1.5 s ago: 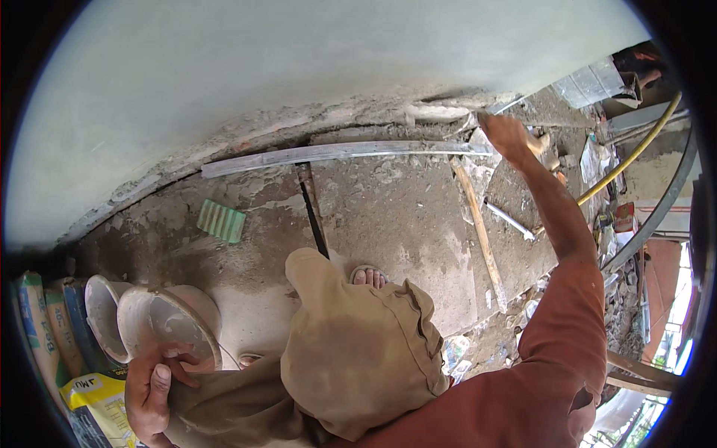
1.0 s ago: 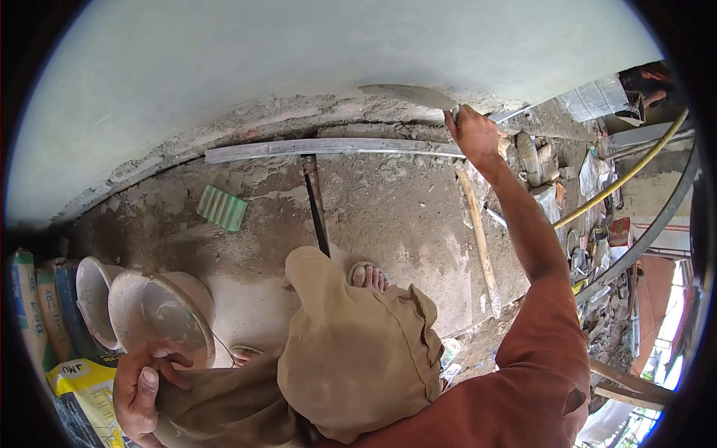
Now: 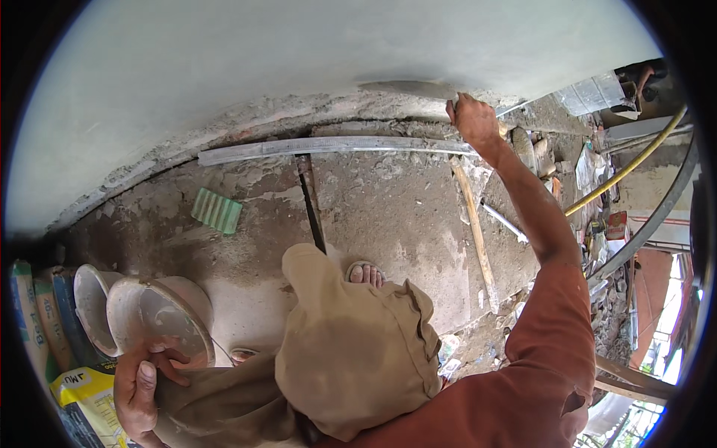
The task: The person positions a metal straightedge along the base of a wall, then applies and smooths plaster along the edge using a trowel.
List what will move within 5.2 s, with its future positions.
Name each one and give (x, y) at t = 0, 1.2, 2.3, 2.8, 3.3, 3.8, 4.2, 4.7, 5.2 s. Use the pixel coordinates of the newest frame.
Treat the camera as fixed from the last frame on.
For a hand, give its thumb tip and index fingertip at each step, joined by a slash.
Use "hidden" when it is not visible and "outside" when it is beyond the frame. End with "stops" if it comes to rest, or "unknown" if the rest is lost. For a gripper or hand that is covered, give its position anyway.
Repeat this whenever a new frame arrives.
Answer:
metal trowel with wooden handle: (420, 88) (404, 91) (389, 93) (390, 89) (420, 126) (378, 97) (378, 91) (381, 86) (380, 104)
left hand: (141, 362)/(169, 344) (147, 375)/(165, 346) (149, 399)/(169, 366) (142, 387)/(164, 351) (146, 410)/(166, 372) (144, 407)/(173, 370) (146, 403)/(168, 365) (143, 397)/(170, 361) (152, 426)/(175, 388)
right hand: (451, 101)/(461, 108) (435, 105)/(448, 112) (411, 112)/(431, 115) (416, 107)/(432, 110) (450, 145)/(464, 149) (402, 117)/(422, 119) (400, 109)/(420, 110) (410, 101)/(426, 103) (402, 123)/(420, 125)

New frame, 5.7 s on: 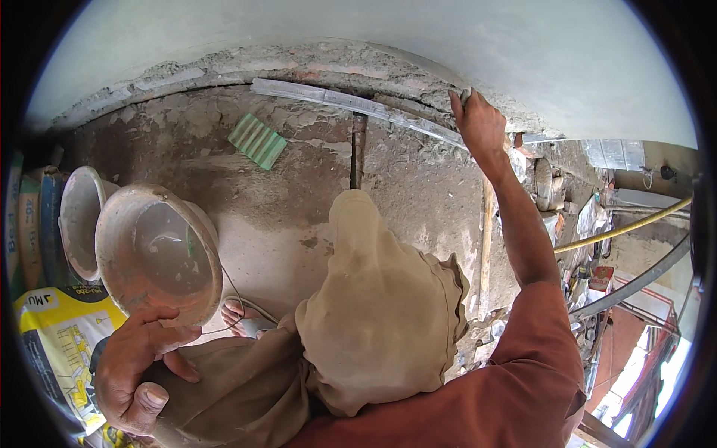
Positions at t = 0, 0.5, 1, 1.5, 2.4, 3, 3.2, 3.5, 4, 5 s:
metal trowel with wooden handle: (435, 71) (454, 101) (421, 87) (419, 64) (445, 93) (399, 55) (402, 55) (398, 56) (415, 71) (372, 48)
left hand: (154, 398)/(179, 330) (157, 387)/(182, 322) (187, 401)/(199, 320) (174, 394)/(197, 328) (189, 410)/(199, 325) (192, 431)/(201, 341) (197, 430)/(197, 334) (195, 426)/(199, 330) (186, 430)/(188, 345) (187, 447)/(191, 358)
right hand: (451, 95)/(469, 106) (472, 124)/(484, 131) (443, 118)/(454, 119) (445, 94)/(458, 102) (469, 125)/(474, 128) (427, 89)/(444, 92) (428, 90)/(443, 92) (428, 88)/(443, 91) (440, 102)/(452, 111) (403, 80)/(422, 84)

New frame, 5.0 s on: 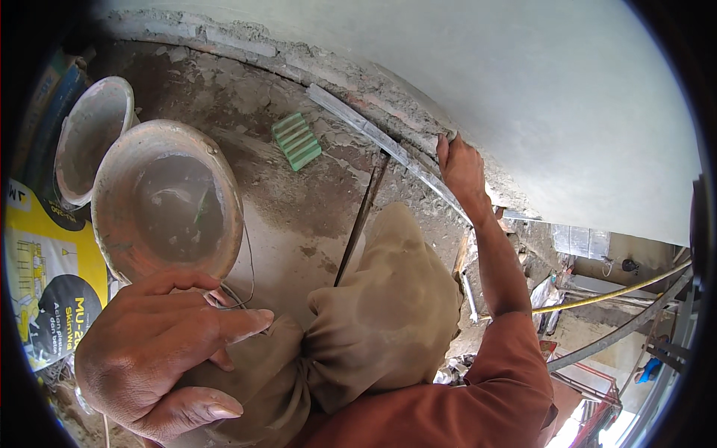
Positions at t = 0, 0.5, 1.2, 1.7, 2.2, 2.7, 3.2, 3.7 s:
metal trowel with wooden handle: (426, 103) (425, 103) (426, 113) (406, 89) (402, 83) (403, 83) (396, 80) (406, 123)
left hand: (251, 431)/(254, 320) (259, 420)/(264, 308) (241, 390)/(257, 300) (250, 439)/(251, 334) (250, 444)/(248, 333) (250, 437)/(249, 322) (249, 444)/(249, 323) (231, 436)/(231, 337)
right hand: (441, 138)/(452, 146) (441, 137)/(451, 148) (444, 144)/(456, 152) (421, 122)/(434, 131) (418, 118)/(431, 128) (418, 117)/(431, 127) (413, 116)/(426, 127) (428, 155)/(440, 164)

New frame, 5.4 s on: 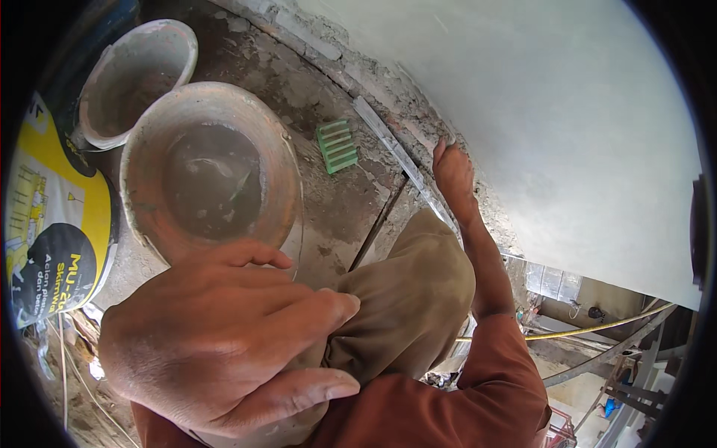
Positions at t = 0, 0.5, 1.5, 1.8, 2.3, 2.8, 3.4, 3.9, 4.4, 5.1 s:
metal trowel with wooden handle: (431, 112) (427, 142) (427, 140) (427, 116) (426, 98) (427, 99) (415, 88) (411, 86) (423, 110) (431, 105)
left hand: (356, 402)/(357, 305) (324, 411)/(328, 345) (339, 378)/(356, 303) (332, 395)/(351, 317) (332, 403)/(351, 321) (331, 386)/(352, 304) (394, 367)/(374, 317) (418, 361)/(377, 326) (398, 363)/(387, 307) (392, 367)/(375, 315)
right hand: (440, 140)/(447, 154) (446, 174)/(451, 184) (438, 160)/(446, 169) (430, 147)/(438, 156) (431, 134)/(441, 143) (432, 132)/(441, 146) (426, 122)/(432, 135) (412, 123)/(419, 135) (425, 140)/(433, 151) (439, 138)/(446, 150)

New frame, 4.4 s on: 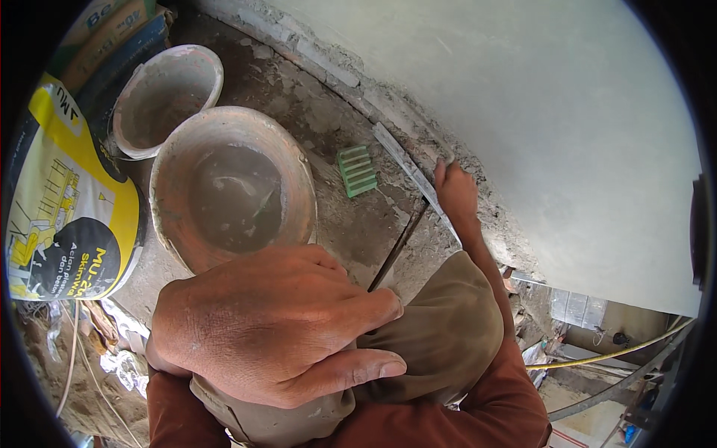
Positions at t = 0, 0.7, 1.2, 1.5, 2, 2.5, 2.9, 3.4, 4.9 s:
metal trowel with wooden handle: (434, 133) (441, 127) (427, 128) (402, 119) (414, 102) (417, 103) (393, 88) (383, 82) (344, 100)
left hand: (382, 372)/(377, 319) (373, 376)/(363, 324) (360, 378)/(377, 309) (353, 382)/(366, 313) unknown
right hand: (437, 163)/(446, 174) (450, 160)/(458, 172) (437, 155)/(447, 167) (404, 150)/(416, 158) (419, 141)/(430, 148) (420, 141)/(432, 149) (397, 123)/(411, 130) (384, 121)/(399, 129) (355, 127)/(369, 133)

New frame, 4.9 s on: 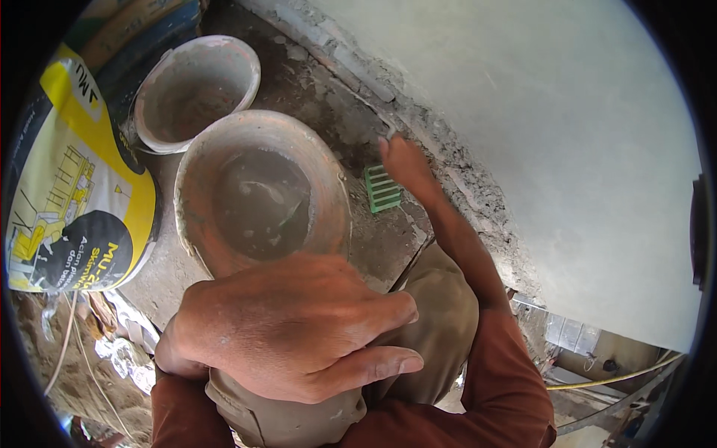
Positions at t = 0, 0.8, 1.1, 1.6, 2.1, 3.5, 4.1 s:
metal trowel with wooden handle: (374, 112) (413, 122) (420, 156) (437, 169) (431, 140) (416, 94) (371, 79)
left hand: (386, 373)/(392, 319) (386, 378)/(401, 318) (389, 383)/(376, 330) (372, 382)/(373, 330) (384, 332)/(377, 299) (167, 257)/(158, 252) (182, 254)/(167, 246)
right hand: (383, 140)/(396, 147) (415, 148)/(424, 153) (426, 183)/(437, 184) (431, 191)/(443, 192) (416, 192)/(413, 209) (419, 137)/(422, 140) (381, 107)/(393, 119)

